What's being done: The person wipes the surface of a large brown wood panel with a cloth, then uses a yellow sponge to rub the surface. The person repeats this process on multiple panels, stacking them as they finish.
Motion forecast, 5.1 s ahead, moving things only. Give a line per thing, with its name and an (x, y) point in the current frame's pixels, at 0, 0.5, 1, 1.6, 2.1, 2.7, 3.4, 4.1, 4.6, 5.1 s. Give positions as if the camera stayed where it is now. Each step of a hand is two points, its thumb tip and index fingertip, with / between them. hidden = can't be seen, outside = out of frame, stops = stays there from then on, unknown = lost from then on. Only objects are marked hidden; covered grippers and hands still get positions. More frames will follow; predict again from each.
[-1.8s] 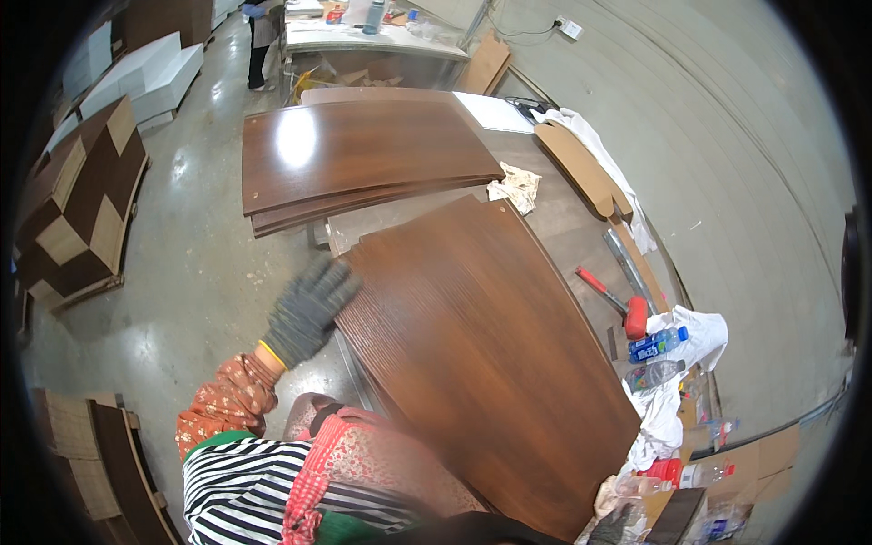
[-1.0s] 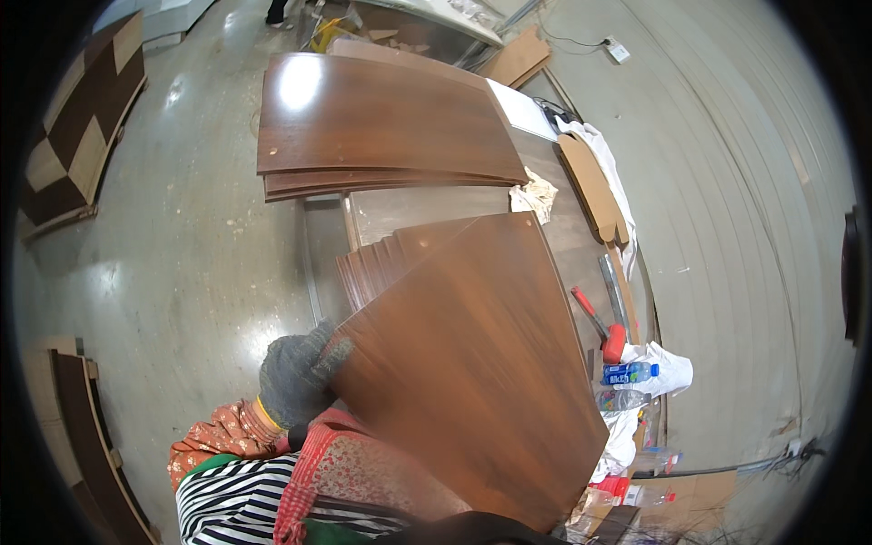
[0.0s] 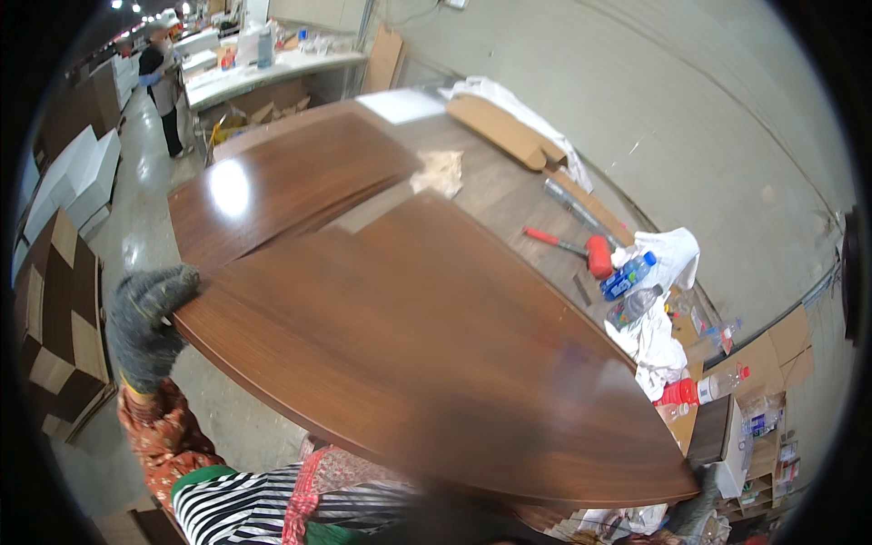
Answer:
large brown wood panel: (422, 368) (511, 224) (442, 268) (374, 312) (357, 351) (342, 406) (312, 361) (347, 279) (344, 272) (369, 270)
left hand: (193, 316)/(189, 283) (299, 119)/(306, 91) (267, 202)/(279, 181) (240, 261)/(242, 258) (260, 266)/(260, 265) (292, 268)/(294, 262) (335, 219)/(346, 209) (320, 226)/(324, 197) (343, 199)/(348, 179) (373, 237)/(376, 226)
right hand: (715, 469)/(700, 458) (707, 324)/(700, 316) (621, 310)/(612, 321) (557, 354)/(554, 352) (534, 438)/(536, 426) (470, 530)/(465, 535) (343, 521)/(342, 521) (284, 380)/(292, 384) (357, 379)/(372, 395) (345, 442)/(366, 435)

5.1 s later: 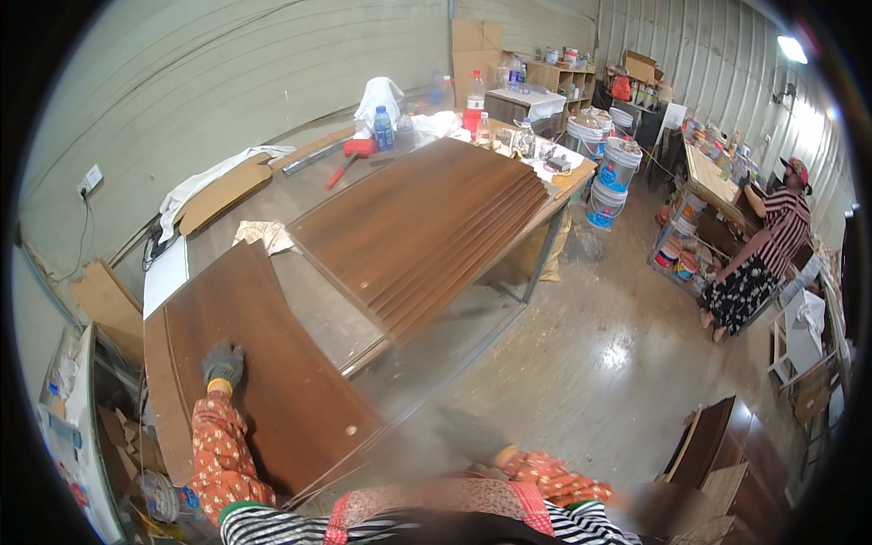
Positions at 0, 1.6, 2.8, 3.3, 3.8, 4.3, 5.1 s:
large brown wood panel: (262, 361) (265, 312) stops
stained beige wiping cloth: hidden (491, 140) (309, 305) (435, 198) (430, 162) (448, 152) (459, 206)
left hand: (237, 348)/(229, 344) (396, 242)/(370, 233) (320, 292)/(311, 299) (372, 216)/(358, 212) (392, 283)/(369, 284) (472, 246)/(452, 231) (483, 215)/(460, 197)
right hand: (439, 445)/(435, 421) (502, 121)/(495, 119) (474, 164)/(465, 155) (429, 185)/(412, 179) (426, 171)/(413, 170) (442, 158)/(427, 155) (496, 160)/(487, 149)

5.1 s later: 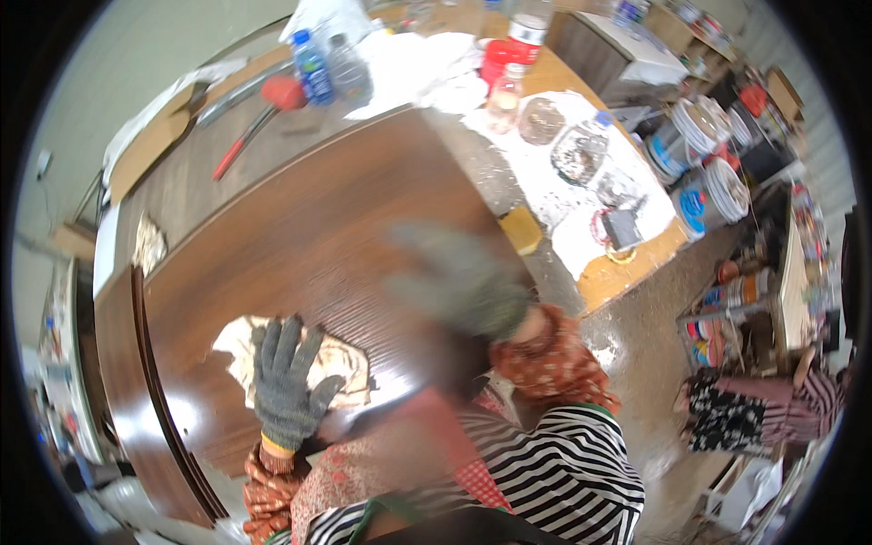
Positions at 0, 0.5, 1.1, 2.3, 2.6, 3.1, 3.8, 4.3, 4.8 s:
stained beige wiping cloth: (297, 362) (284, 353) hidden (277, 355) (231, 393) (217, 398) (215, 395) (208, 397) (206, 401)
yellow sponge: (520, 229) (509, 240) (577, 197) stops
small metal scraper blade: hidden hidden hidden (524, 203) (431, 164) (313, 321) (529, 163) (475, 179) (488, 181)
left hand: (339, 379)/(313, 332) (307, 358)/(293, 328) unknown
right hand: (408, 279)/(398, 243) (511, 252)/(512, 214) (525, 286)/(518, 271) (524, 229)/(512, 196) (459, 166)/(426, 153) (370, 247)/(385, 234) (519, 178)/(527, 171) (483, 208)/(484, 200) (504, 188)/(507, 182)

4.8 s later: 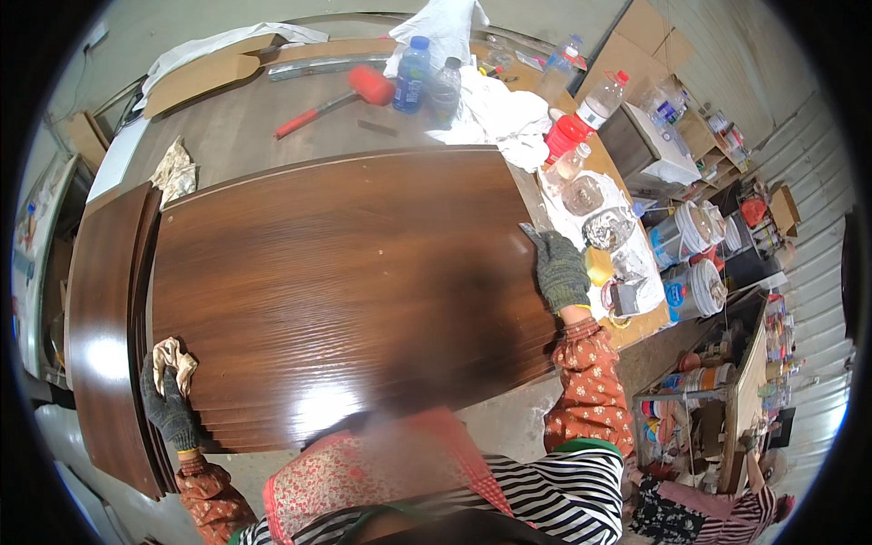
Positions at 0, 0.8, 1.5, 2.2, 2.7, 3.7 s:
stained beige wiping cloth: (172, 365) (168, 365) (177, 364) (176, 365) (182, 383) (181, 379)
small metal scraper blade: (529, 232) (511, 228) (510, 208) (524, 224) (532, 237) (546, 262)
left hand: (165, 371)/(153, 356) (161, 369)/(152, 354) (171, 371)/(157, 355) (170, 371)/(156, 355) (177, 391)/(162, 377) (176, 386)/(160, 374)
right hand: (542, 242)/(543, 237) (518, 242)/(511, 225) (515, 215)/(516, 206) (528, 234)/(527, 227) (488, 311)/(487, 299) (531, 282)/(536, 270)

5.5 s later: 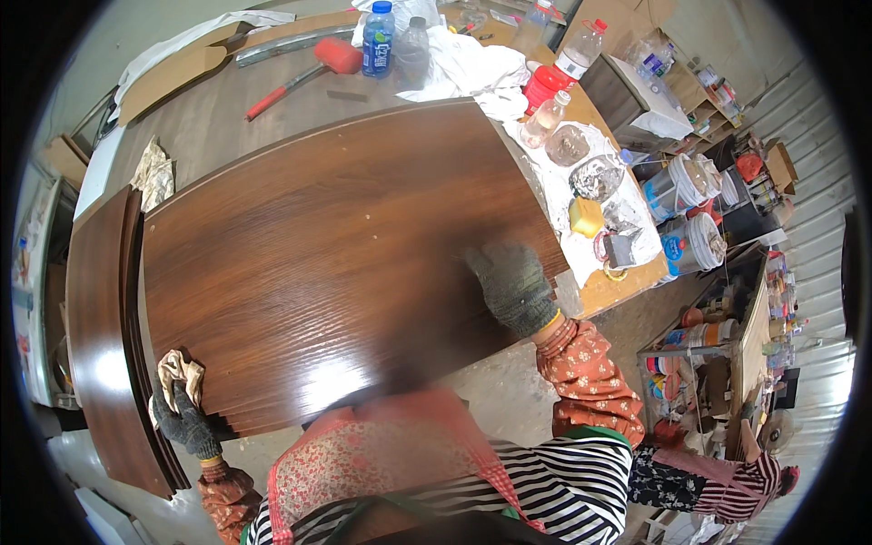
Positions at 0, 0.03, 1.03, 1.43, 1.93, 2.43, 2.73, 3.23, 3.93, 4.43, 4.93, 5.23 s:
stained beige wiping cloth: (177, 380) (176, 380) (168, 387) (166, 387) (165, 387) (165, 388) (169, 390) (182, 380) (192, 392) stops
small metal scraper blade: (471, 256) (469, 255) (455, 264) (453, 262) (454, 263) (471, 237) (455, 272) hidden hidden (251, 309) (265, 297) (260, 330)
left hand: (174, 387)/(159, 377) (175, 386)/(159, 377) (166, 393)/(152, 384) (163, 392)/(152, 378) (163, 392)/(152, 380) (163, 393)/(151, 382) (165, 397)/(152, 385) (178, 388)/(162, 376) (200, 395)/(173, 378) (203, 395)/(179, 376) stops
right hand: (476, 282)/(459, 259) (477, 281)/(460, 258) (480, 272)/(461, 261) (478, 276)/(452, 258) (476, 277)/(456, 261) (493, 250)/(475, 226) (496, 275)/(476, 256) (435, 304)/(419, 279) (282, 379)/(263, 358) (282, 336)/(267, 315) (282, 321)/(274, 301) (290, 352)/(260, 330)

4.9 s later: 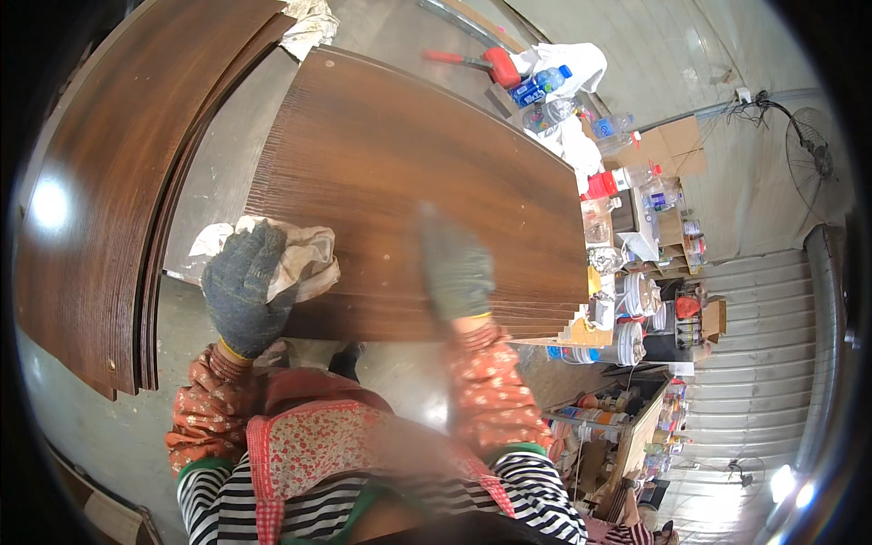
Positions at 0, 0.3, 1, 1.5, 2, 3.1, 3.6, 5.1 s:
stained beige wiping cloth: (282, 256) (282, 257) (274, 258) (262, 259) (258, 257) (270, 255) stops
small metal scraper blade: (426, 210) (406, 234) (495, 285) (546, 290) (563, 294) (498, 308) (501, 308) (478, 309)
left hand: (288, 272)/(276, 229) (288, 272)/(274, 233) (272, 267)/(257, 229) (254, 269)/(242, 233) (248, 268)/(238, 233) (265, 267)/(252, 226) stops
right hand: (434, 239)/(432, 218) (424, 267)/(412, 234) (494, 312)/(498, 283) (540, 304)/(546, 289) (564, 310)/(566, 294) (496, 328)/(504, 304) (499, 326)/(508, 299) (478, 328)/(481, 297)

